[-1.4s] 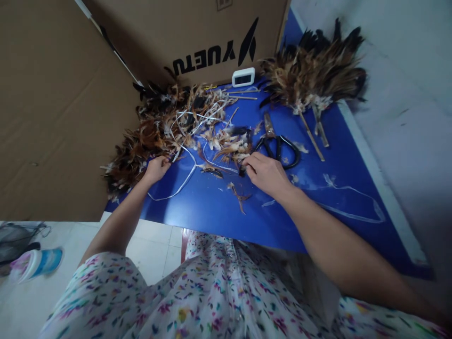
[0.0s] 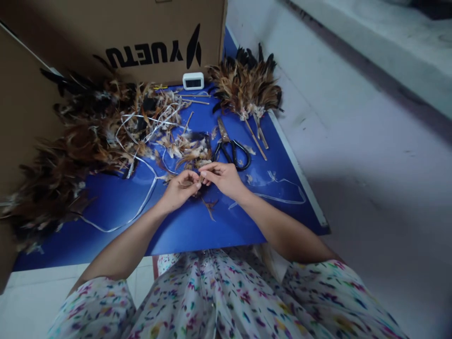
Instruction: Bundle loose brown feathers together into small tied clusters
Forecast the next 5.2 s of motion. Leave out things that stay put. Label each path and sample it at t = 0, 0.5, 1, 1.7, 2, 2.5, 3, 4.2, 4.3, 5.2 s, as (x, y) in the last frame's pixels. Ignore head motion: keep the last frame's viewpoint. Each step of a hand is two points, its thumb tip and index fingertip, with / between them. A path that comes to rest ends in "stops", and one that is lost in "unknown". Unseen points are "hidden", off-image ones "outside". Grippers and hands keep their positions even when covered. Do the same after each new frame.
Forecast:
small bunch of brown feathers: (197, 181) (196, 174) (196, 180) (197, 177) (194, 170) (196, 171) (198, 175) (188, 163) (185, 163) (191, 168)
left hand: (203, 185)/(197, 182) (195, 179)/(191, 176) (198, 182)/(195, 181) (195, 180)/(195, 186) (191, 175)/(191, 181) (195, 179)/(196, 183) (195, 181)/(198, 184) (189, 174)/(189, 179) stops
right hand: (199, 173)/(199, 173) (198, 176)/(200, 174) (197, 179)/(196, 181) (201, 173)/(200, 173) (202, 169)/(203, 166) (200, 173)/(202, 170) (198, 177)/(196, 175) (208, 164)/(209, 162) (205, 167)/(206, 165) (200, 184)/(199, 183)

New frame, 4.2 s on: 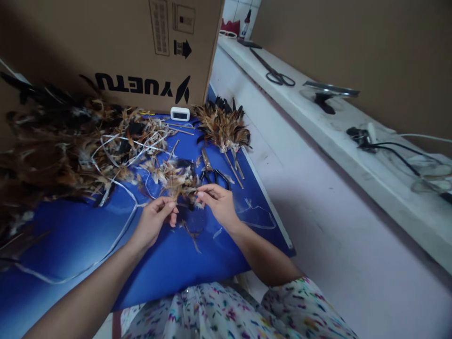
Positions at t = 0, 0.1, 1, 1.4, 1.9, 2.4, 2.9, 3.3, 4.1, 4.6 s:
small bunch of brown feathers: (177, 191) (174, 191) (179, 197) (183, 201) (183, 204) (182, 205) (185, 202) stops
left hand: (178, 203)/(175, 208) (178, 203)/(176, 207) (179, 205)/(178, 208) (181, 206)/(180, 211) (181, 208)/(182, 211) (182, 206)/(180, 208) (183, 206)/(182, 212) (184, 208)/(182, 214) stops
right hand: (197, 193)/(197, 191) (194, 197)/(194, 194) (188, 214)/(187, 212) (188, 213)/(187, 210) (189, 213)/(187, 210) (183, 215)/(181, 210) (189, 205)/(191, 208) (191, 202)/(193, 205) stops

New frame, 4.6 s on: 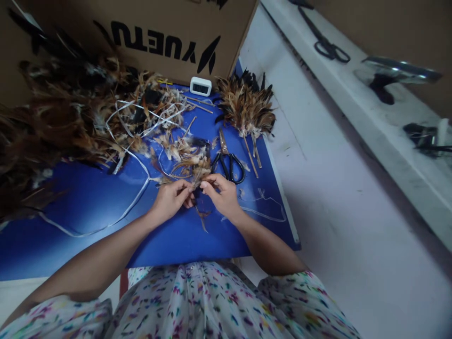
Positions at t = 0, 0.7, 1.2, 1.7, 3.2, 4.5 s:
small bunch of brown feathers: (198, 179) (156, 150) (147, 141) (173, 152) (195, 170) (193, 168)
thin reddish-brown feather: (203, 218) (203, 218) (202, 206) (204, 204) (197, 191) hidden
left hand: (195, 188)/(193, 194) (166, 157)/(159, 163) (153, 149)/(151, 157) (176, 163)/(169, 164) (195, 173)/(192, 178) (198, 175)/(193, 179)
right hand: (202, 183)/(202, 184) (205, 185)/(200, 186) (206, 215)/(206, 220) (208, 202)/(210, 205) (199, 195)/(196, 192) (196, 169)/(202, 165)

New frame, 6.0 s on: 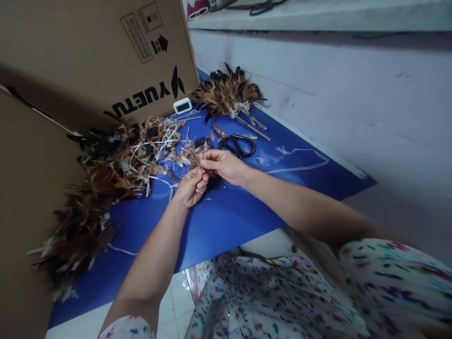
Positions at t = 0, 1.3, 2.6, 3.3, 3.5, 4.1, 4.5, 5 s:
small bunch of brown feathers: (196, 158) (198, 157) (151, 152) (154, 152) (157, 151) (168, 152) (188, 155) (186, 157)
long dark feather: hidden hidden (189, 187) (189, 187) (189, 187) (194, 170) (196, 172) (196, 173)
left hand: (208, 168)/(204, 174) (207, 169)/(205, 176) (161, 158)/(162, 165) (164, 158)/(165, 166) (165, 158)/(166, 167) (175, 160)/(176, 167) (191, 168)/(189, 171) (190, 166)/(190, 171)
right hand: (198, 164)/(202, 164) (195, 164)/(206, 169) (201, 177)/(199, 179) (211, 159)/(209, 161) (197, 181)/(198, 181) (201, 172)/(203, 169) (202, 173)/(200, 172) (203, 171)/(198, 167)

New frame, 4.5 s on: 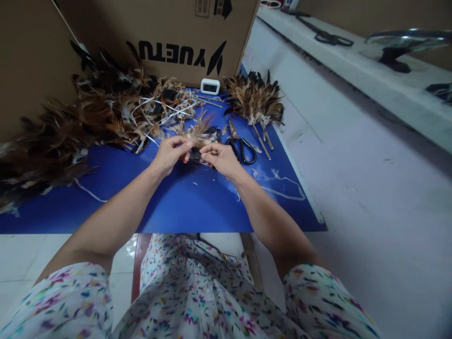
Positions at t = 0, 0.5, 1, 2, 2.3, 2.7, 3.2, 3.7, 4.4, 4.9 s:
small bunch of brown feathers: (198, 132) (195, 133) (199, 138) (199, 138) (199, 134) (203, 136) (205, 137) (209, 139) (204, 137) (188, 124)
long dark feather: (196, 152) (196, 153) (200, 157) (199, 149) (211, 141) (213, 139) (215, 139) (216, 139) hidden hidden
left hand: (196, 144)/(191, 147) (194, 143)/(191, 148) (199, 147)/(195, 152) (198, 147)/(195, 152) (200, 145)/(195, 150) (200, 145)/(195, 151) (200, 148)/(197, 153) (201, 149)/(198, 154) (201, 146)/(195, 152) (190, 135)/(185, 142)
right hand: (201, 155)/(200, 154) (203, 154)/(200, 148) (200, 154)/(200, 157) (196, 158)/(193, 157) (203, 146)/(206, 153) (206, 142)/(211, 150) (206, 142)/(210, 150) (206, 144)/(209, 151) (206, 145)/(205, 147) (201, 165)/(201, 165)

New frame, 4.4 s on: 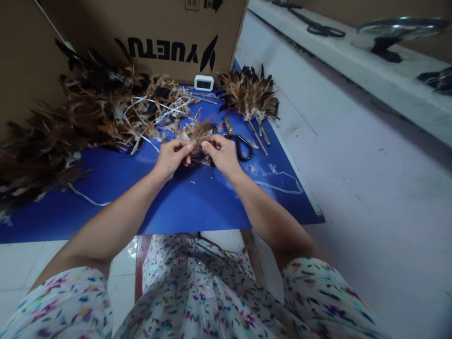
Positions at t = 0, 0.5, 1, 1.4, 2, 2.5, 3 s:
small bunch of brown feathers: (200, 135) (183, 122) (187, 125) (195, 130) (201, 136) (200, 135) (204, 137)
light brown feather: (200, 155) (200, 155) (197, 143) (199, 143) (200, 144) hidden hidden
left hand: (197, 145)/(191, 150) (186, 133)/(180, 141) (190, 138)/(185, 145) (196, 144)/(190, 149) (201, 149)/(194, 154) stops
right hand: (202, 143)/(201, 145) (198, 164)/(198, 164) (203, 137)/(206, 144) (204, 137)/(211, 138) (198, 144)/(207, 140) stops

